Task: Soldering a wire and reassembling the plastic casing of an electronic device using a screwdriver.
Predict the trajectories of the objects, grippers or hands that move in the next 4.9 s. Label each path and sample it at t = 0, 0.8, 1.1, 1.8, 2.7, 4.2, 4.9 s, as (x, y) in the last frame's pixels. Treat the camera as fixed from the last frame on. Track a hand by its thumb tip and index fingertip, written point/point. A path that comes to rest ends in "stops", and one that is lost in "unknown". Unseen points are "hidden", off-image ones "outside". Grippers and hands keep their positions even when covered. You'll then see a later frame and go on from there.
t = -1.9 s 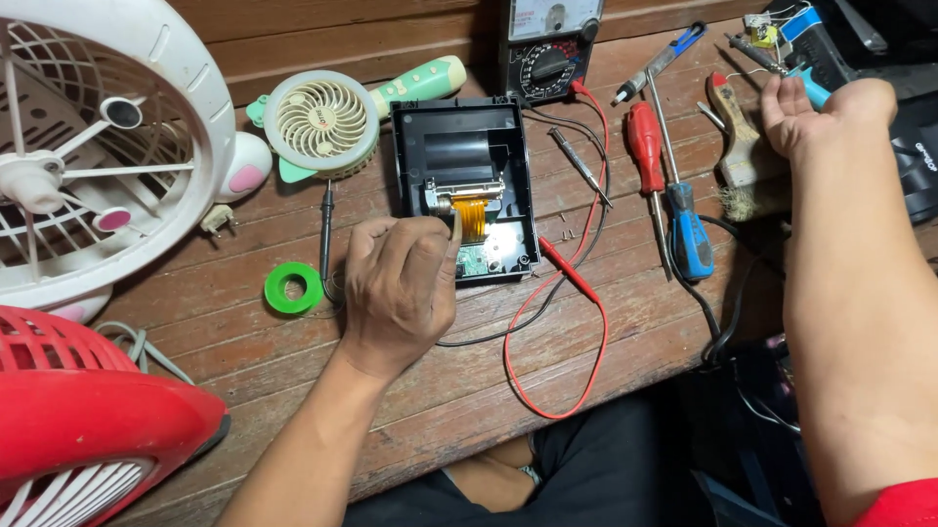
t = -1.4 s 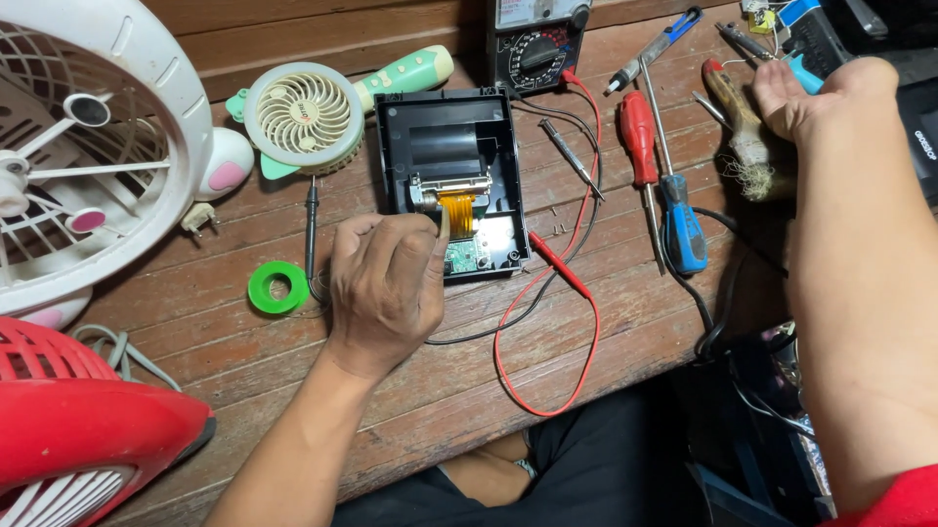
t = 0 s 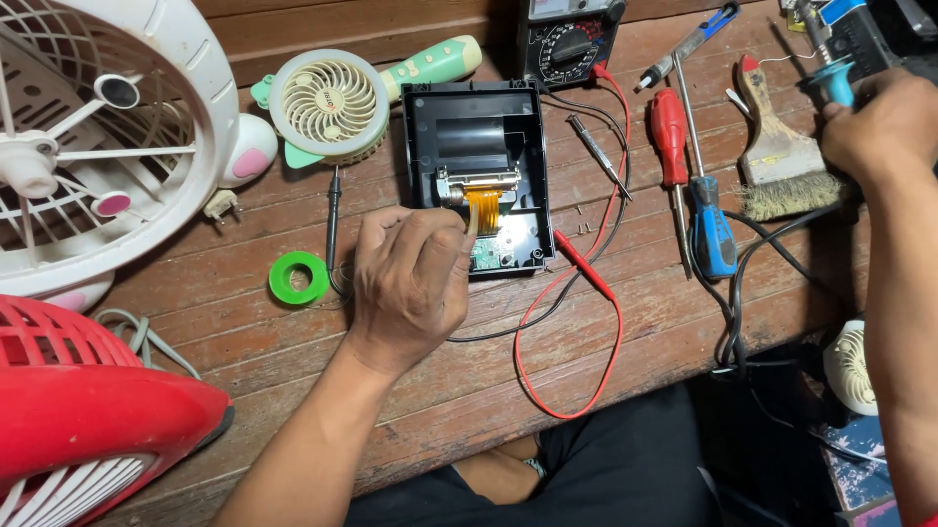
blue soldering iron: (832, 78) (754, 61) (767, 55) (768, 60) (730, 74) stops
black printer base with circuit board: (478, 179) (478, 179) (478, 179) (478, 179) (478, 179) (496, 198) (597, 191)
thin solder wire: hidden (335, 275) (338, 277) (339, 275) (384, 192) hidden hidden
left hand: (461, 229)/(459, 244) (459, 226)/(457, 238) (460, 227)/(457, 238) (459, 223)/(457, 234) (352, 200)/(346, 196) (269, 214)/(344, 173) (348, 166)/(331, 197)
right hand: (829, 108)/(856, 96) (780, 84)/(787, 59) (778, 88)/(800, 74) (784, 97)/(817, 75) (745, 74)/(782, 37) (553, 152)/(597, 176) (640, 135)/(689, 156)

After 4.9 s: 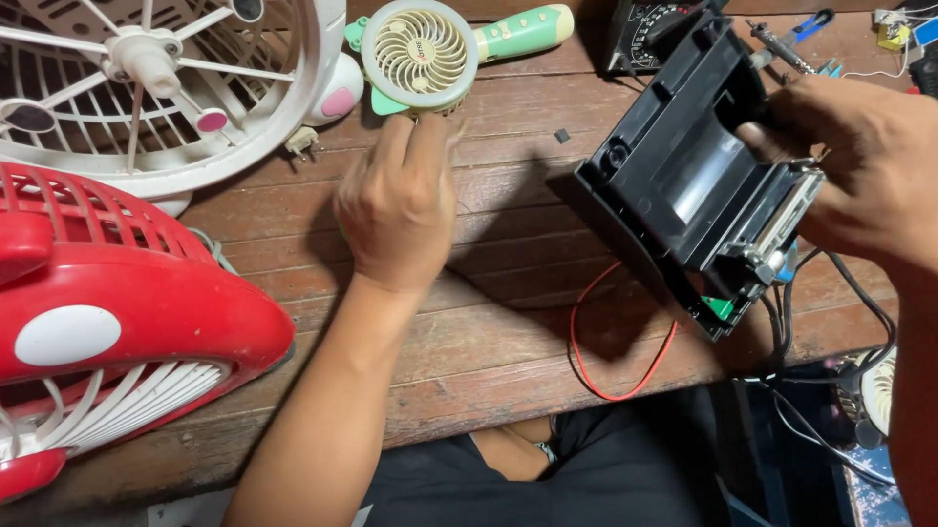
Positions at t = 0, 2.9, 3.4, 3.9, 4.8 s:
black printer base with circuit board: (701, 179) (542, 251) stops
black printer top cover: hidden outside outside outside (701, 164)
left hand: (456, 120)/(434, 149) (474, 114)/(463, 163) (470, 114)/(461, 163) (489, 136)/(481, 145) (711, 268)/(578, 168)

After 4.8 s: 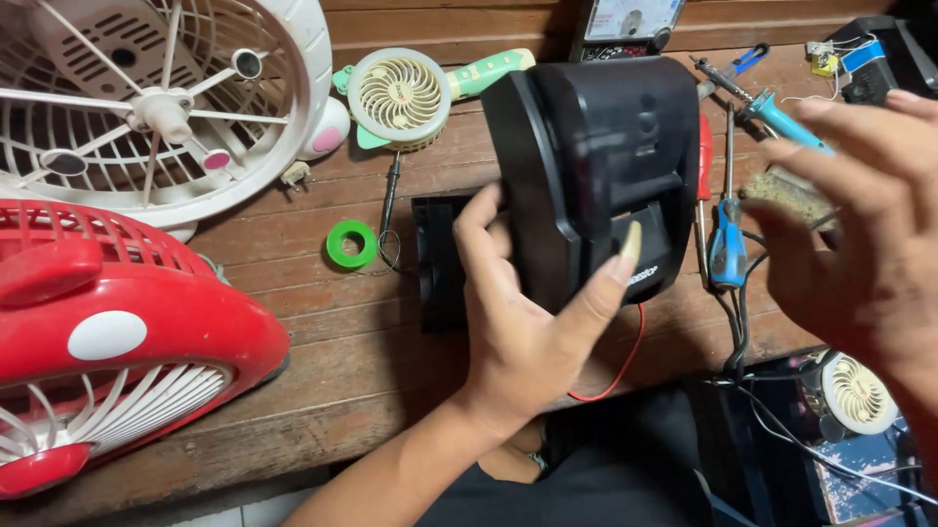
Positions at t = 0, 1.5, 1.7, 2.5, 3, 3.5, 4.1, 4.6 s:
black printer base with circuit board: (443, 263) (427, 275) (412, 272) (444, 313) (471, 312) (501, 303) (511, 301) (508, 271)
black printer top cover: (598, 179) (497, 254) (472, 249) (461, 246) (477, 244) (506, 235) (516, 233) (507, 192)
left hand: (628, 262)/(521, 186) (405, 303)/(403, 216) (376, 296)/(394, 209) (382, 307)/(406, 204) (427, 300)/(406, 203) (436, 268)/(410, 182) (463, 291)/(413, 182) (478, 229)/(418, 156)
right hand: (737, 197)/(785, 152) (556, 348)/(483, 160) (535, 342)/(457, 164) (513, 344)/(448, 165) (514, 359)/(487, 148) (605, 317)/(619, 239) (573, 307)/(596, 246) (564, 281)/(595, 226)

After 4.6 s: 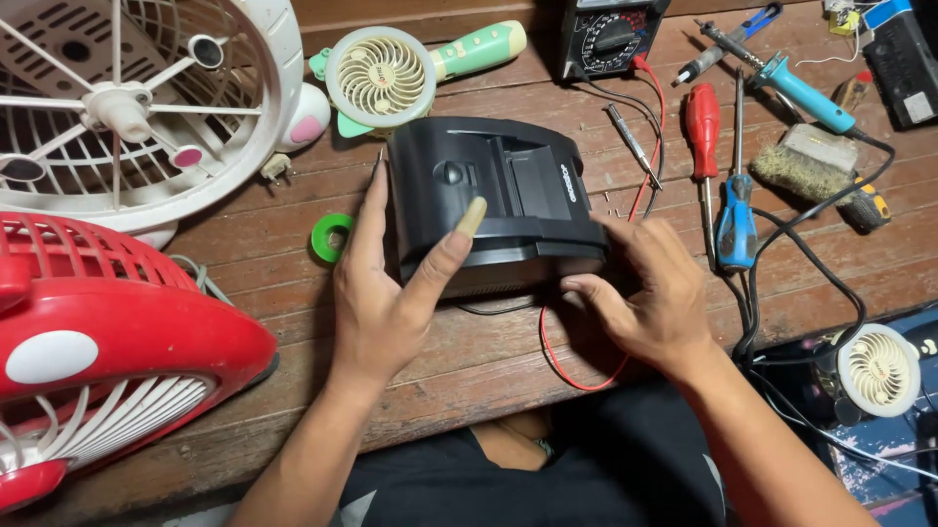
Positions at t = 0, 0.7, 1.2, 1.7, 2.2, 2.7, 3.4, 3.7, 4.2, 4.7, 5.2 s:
black printer base with circuit board: (501, 274) (504, 198) (509, 196) (519, 218) (536, 234) (519, 251) (522, 276) (524, 273) (523, 273) (507, 210) (434, 232)
black printer top cover: (495, 190) (500, 121) (504, 120) (511, 131) (527, 139) (511, 162) (515, 177) (517, 176) (517, 180) (545, 122) (501, 173)
left hand: (463, 234)/(398, 154) (386, 171)/(385, 103) (453, 177)/(378, 73) (435, 162)/(385, 80) (452, 177)/(392, 109) (467, 239)/(427, 170) (421, 234)/(461, 223) (421, 223)/(481, 221) (415, 218)/(478, 218) (384, 187)/(378, 131) (477, 244)/(362, 110)
right hand: (564, 279)/(596, 219) (586, 189)/(606, 113) (611, 196)/(613, 124) (614, 183)/(621, 155) (617, 194)/(637, 152) (593, 221)/(613, 146) (616, 210)/(625, 175) (624, 230)/(631, 183) (615, 230)/(630, 181) (627, 216)/(632, 200) (538, 281)/(526, 279)

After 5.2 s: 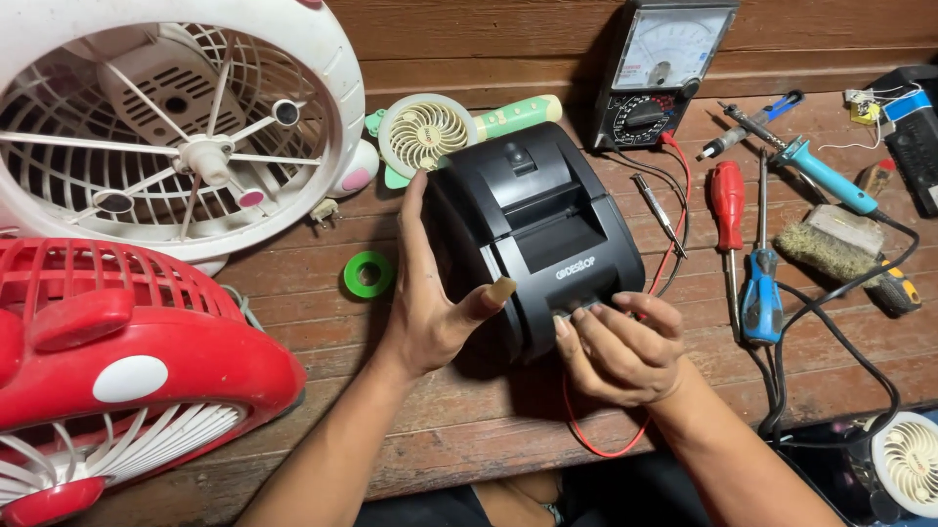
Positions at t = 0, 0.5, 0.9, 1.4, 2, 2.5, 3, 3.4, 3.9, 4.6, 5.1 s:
black printer base with circuit board: (472, 281) (468, 278) (477, 272) (539, 345) (497, 253) (497, 254) (500, 260) (543, 359) (546, 360) (541, 354) (666, 240)
black printer top cover: (539, 231) (538, 236) (547, 234) (550, 237) (585, 241) (587, 243) (587, 252) (561, 257) (563, 255) (545, 243) (551, 231)
left hand: (516, 296)/(417, 167) (524, 280)/(440, 183) (555, 280)/(469, 170) (530, 295)/(457, 196) (560, 325)/(493, 208) (559, 321)/(495, 204) (553, 303)/(498, 206) (517, 268)/(476, 206) (518, 274)/(475, 198) (504, 276)/(469, 199) (506, 296)/(489, 209)
right hand: (566, 335)/(555, 332) (544, 337)/(536, 351) (539, 337)/(540, 355) (617, 351)/(657, 270) (650, 251)/(624, 183) (667, 268)/(642, 188) (633, 247)/(632, 169) (604, 261)/(630, 166) (643, 254)/(640, 162) (628, 331)/(621, 238) (583, 360)/(698, 263)

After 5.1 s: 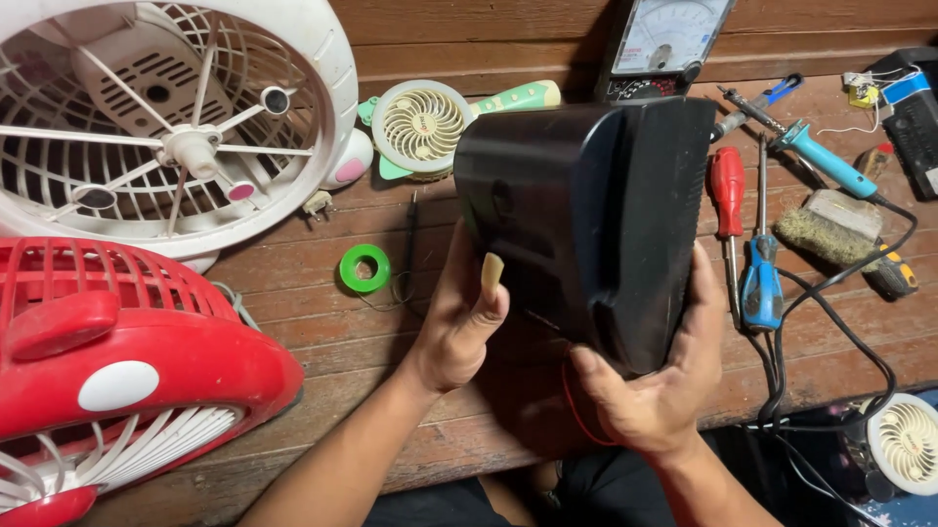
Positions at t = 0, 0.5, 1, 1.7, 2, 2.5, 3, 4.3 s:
black printer base with circuit board: (668, 227) (550, 252) (566, 240) (535, 258) (536, 275) (546, 276) (555, 281) (448, 223)
black printer top cover: (550, 220) (458, 245) (464, 226) (441, 243) (443, 247) (459, 252) (468, 256) hidden
left hand: (504, 287)/(485, 198) (526, 353)/(526, 261) (486, 272)/(497, 233) (507, 269)/(481, 210) (509, 271)/(481, 200) (523, 284)/(483, 196) (531, 303)/(473, 189) (386, 241)/(409, 195)
right hand: (583, 352)/(700, 250) (511, 369)/(618, 312) (542, 342)/(579, 326) (522, 377)/(485, 328) (540, 400)/(568, 334) (623, 315)/(617, 279) (636, 325)/(618, 291) (709, 277)/(691, 267)

